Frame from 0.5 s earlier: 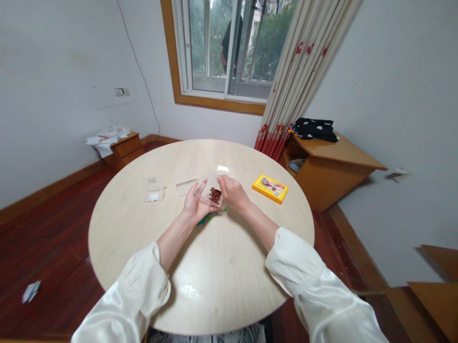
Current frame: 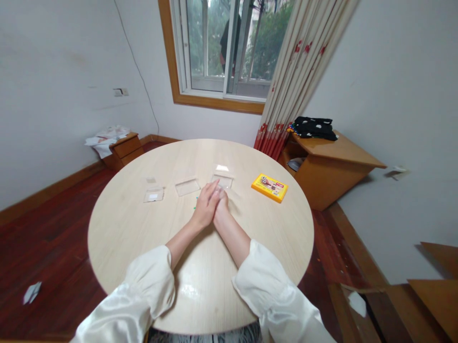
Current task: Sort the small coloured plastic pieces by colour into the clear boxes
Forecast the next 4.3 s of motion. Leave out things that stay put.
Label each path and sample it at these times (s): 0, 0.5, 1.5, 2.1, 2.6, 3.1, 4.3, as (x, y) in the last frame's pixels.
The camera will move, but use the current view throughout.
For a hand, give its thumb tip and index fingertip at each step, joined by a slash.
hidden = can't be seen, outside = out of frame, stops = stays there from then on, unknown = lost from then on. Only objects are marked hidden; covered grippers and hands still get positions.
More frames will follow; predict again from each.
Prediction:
yellow hinged plastic case: (270, 188) (270, 188) (270, 188) (270, 188) (268, 181) (270, 189) (233, 201)
clear plastic box: (218, 189) (210, 191) (244, 177) stops
left hand: (217, 191)/(218, 181) (206, 187)/(210, 178) (213, 179)/(211, 177) (215, 195)/(215, 188) (213, 195)/(212, 184) (210, 194)/(210, 185) (208, 189)/(226, 189)

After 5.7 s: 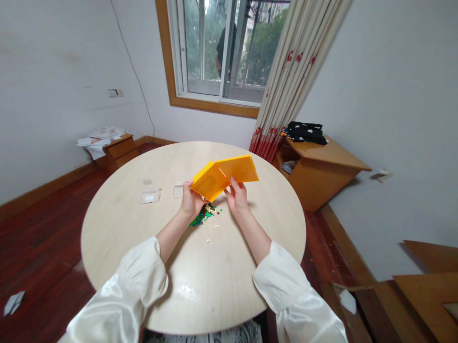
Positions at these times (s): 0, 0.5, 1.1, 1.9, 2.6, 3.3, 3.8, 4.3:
yellow hinged plastic case: (223, 176) (279, 190) (262, 191) stops
left hand: (193, 180)/(206, 178) (220, 242)/(215, 212) (210, 212)/(205, 196) (201, 192)/(200, 191) (186, 238)/(177, 218) (189, 212)/(190, 205) (200, 207)/(206, 203) (199, 216)/(204, 207)
right hand: (231, 178)/(232, 176) (292, 183)/(290, 186) (276, 183)/(286, 182) (228, 197)/(230, 186) (219, 234)/(225, 213) (206, 213)/(208, 199) (204, 204)/(198, 202) (210, 217)/(206, 207)

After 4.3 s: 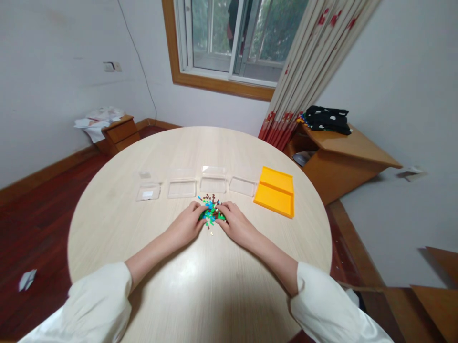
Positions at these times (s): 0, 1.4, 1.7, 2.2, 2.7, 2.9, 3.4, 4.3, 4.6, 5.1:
left hand: (204, 219)/(210, 208) (207, 208)/(206, 210) (208, 212)/(207, 215) (199, 197)/(208, 196) (199, 199)/(202, 202) (201, 197)/(203, 200) (198, 201)/(203, 202) (201, 197)/(204, 200) stops
right hand: (217, 221)/(213, 209) (224, 188)/(225, 192) (232, 186)/(230, 186) (219, 197)/(211, 196) (220, 196)/(216, 197) (221, 193)/(218, 195) (228, 182)/(228, 186) (222, 182)/(223, 188) (216, 201)/(210, 203) (220, 180)/(216, 181)

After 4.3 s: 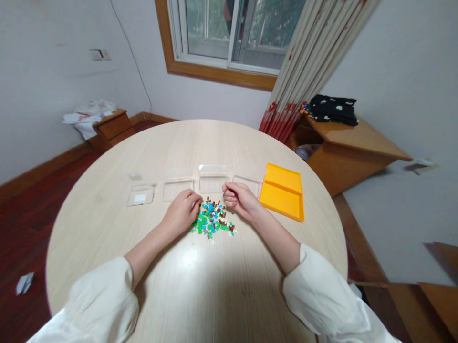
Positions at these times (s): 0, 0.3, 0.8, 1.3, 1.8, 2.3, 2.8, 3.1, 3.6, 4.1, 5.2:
left hand: (200, 201)/(203, 203) (200, 201)/(202, 203) (199, 199)/(201, 201) (194, 199)/(199, 198) (192, 206)/(200, 204) (198, 210)/(202, 211) (197, 210)/(199, 214) (193, 201)/(199, 201) (198, 196)/(194, 195) (205, 181)/(211, 180) (203, 190)/(206, 191)
right hand: (223, 184)/(224, 191) (216, 205)/(210, 207) (220, 181)/(216, 183) (219, 179)/(209, 173) (220, 200)/(211, 202) (216, 205)/(214, 207) (219, 193)/(216, 194) (216, 197)/(205, 194) (214, 201)/(210, 204) (215, 177)/(211, 180) (215, 186)/(211, 189)

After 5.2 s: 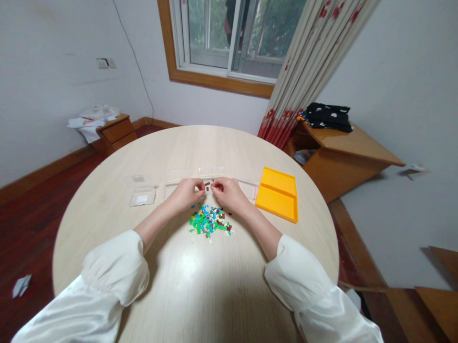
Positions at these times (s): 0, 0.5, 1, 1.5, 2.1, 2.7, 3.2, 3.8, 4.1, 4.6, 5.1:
left hand: (202, 191)/(206, 192) (192, 207)/(196, 211) (212, 208)/(217, 211) (207, 210)/(213, 214) (209, 189)/(213, 189) (200, 204)/(201, 207) (201, 205)/(205, 210) (197, 206)/(203, 209) (202, 206)/(207, 208) (213, 193)/(218, 195) (225, 189)/(226, 192)
right hand: (214, 188)/(210, 191) (225, 206)/(220, 208) (227, 203)/(223, 205) (226, 193)/(220, 195) (234, 212)/(231, 215) (225, 207)/(219, 206) (239, 189)/(233, 189) (221, 209)/(214, 211) (237, 198)/(231, 197) (245, 190)/(237, 187) (249, 197)/(242, 195)

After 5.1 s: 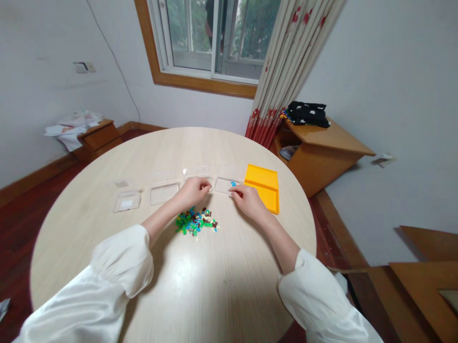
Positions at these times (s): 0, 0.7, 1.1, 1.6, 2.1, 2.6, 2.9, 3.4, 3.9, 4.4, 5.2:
left hand: (209, 188)/(211, 191) (174, 207)/(178, 209) (207, 189)/(209, 191) (187, 198)/(184, 203) (179, 205)/(183, 208) (180, 209)/(185, 209) (179, 210)/(184, 214) (158, 190)/(166, 190) (171, 217)/(172, 218) (173, 225)/(180, 228) (161, 194)/(167, 192)
right hand: (233, 193)/(226, 192) (200, 204)/(196, 208) (239, 184)/(235, 185) (213, 201)/(207, 201) (201, 209)/(197, 212) (196, 204)/(190, 206) (194, 207)/(189, 210) (172, 188)/(166, 188) (177, 207)/(175, 212) (176, 197)/(170, 201) (180, 205)/(174, 208)

